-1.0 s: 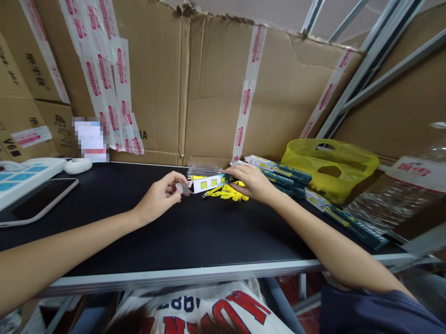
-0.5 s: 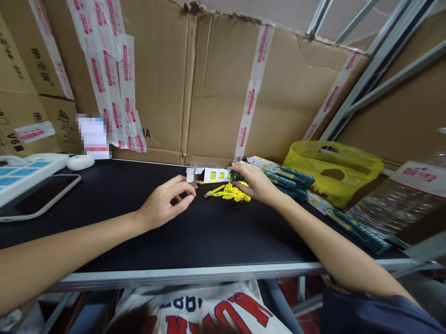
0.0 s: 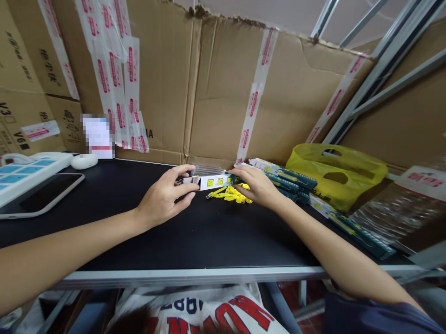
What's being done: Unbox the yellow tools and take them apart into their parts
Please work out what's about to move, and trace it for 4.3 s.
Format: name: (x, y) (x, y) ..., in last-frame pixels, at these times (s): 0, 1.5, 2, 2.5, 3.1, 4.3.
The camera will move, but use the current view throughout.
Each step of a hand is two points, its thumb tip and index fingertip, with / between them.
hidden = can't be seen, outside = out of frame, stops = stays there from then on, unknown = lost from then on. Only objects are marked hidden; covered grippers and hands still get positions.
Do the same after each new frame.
long white and teal tool box: (222, 181) (233, 168) (244, 160) (271, 165) (283, 170) (283, 170)
yellow and clear spring scale: hidden (196, 182) (198, 174) (208, 189) (211, 207) (209, 209)
yellow strip with metal tip: (216, 192) (216, 192) (216, 192) (216, 192) (216, 192) (206, 183)
left hand: (191, 194)/(198, 189) (189, 177)/(183, 186) (191, 181)/(187, 182) (185, 172)/(183, 185) (193, 181)/(189, 193) (194, 185)/(190, 195)
right hand: (233, 185)/(227, 174) (250, 169)/(240, 158) (262, 163)/(253, 151) (275, 168)/(274, 162) (244, 199)/(235, 173) (199, 184)/(200, 180)

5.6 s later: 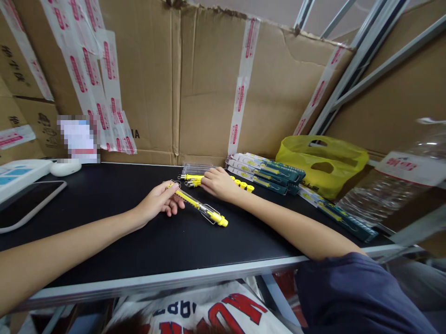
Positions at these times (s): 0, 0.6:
yellow and clear spring scale: (199, 206) (195, 183)
left hand: (182, 184)/(179, 194) (167, 172)/(167, 181)
right hand: (201, 186)/(205, 185) (214, 180)/(217, 188)

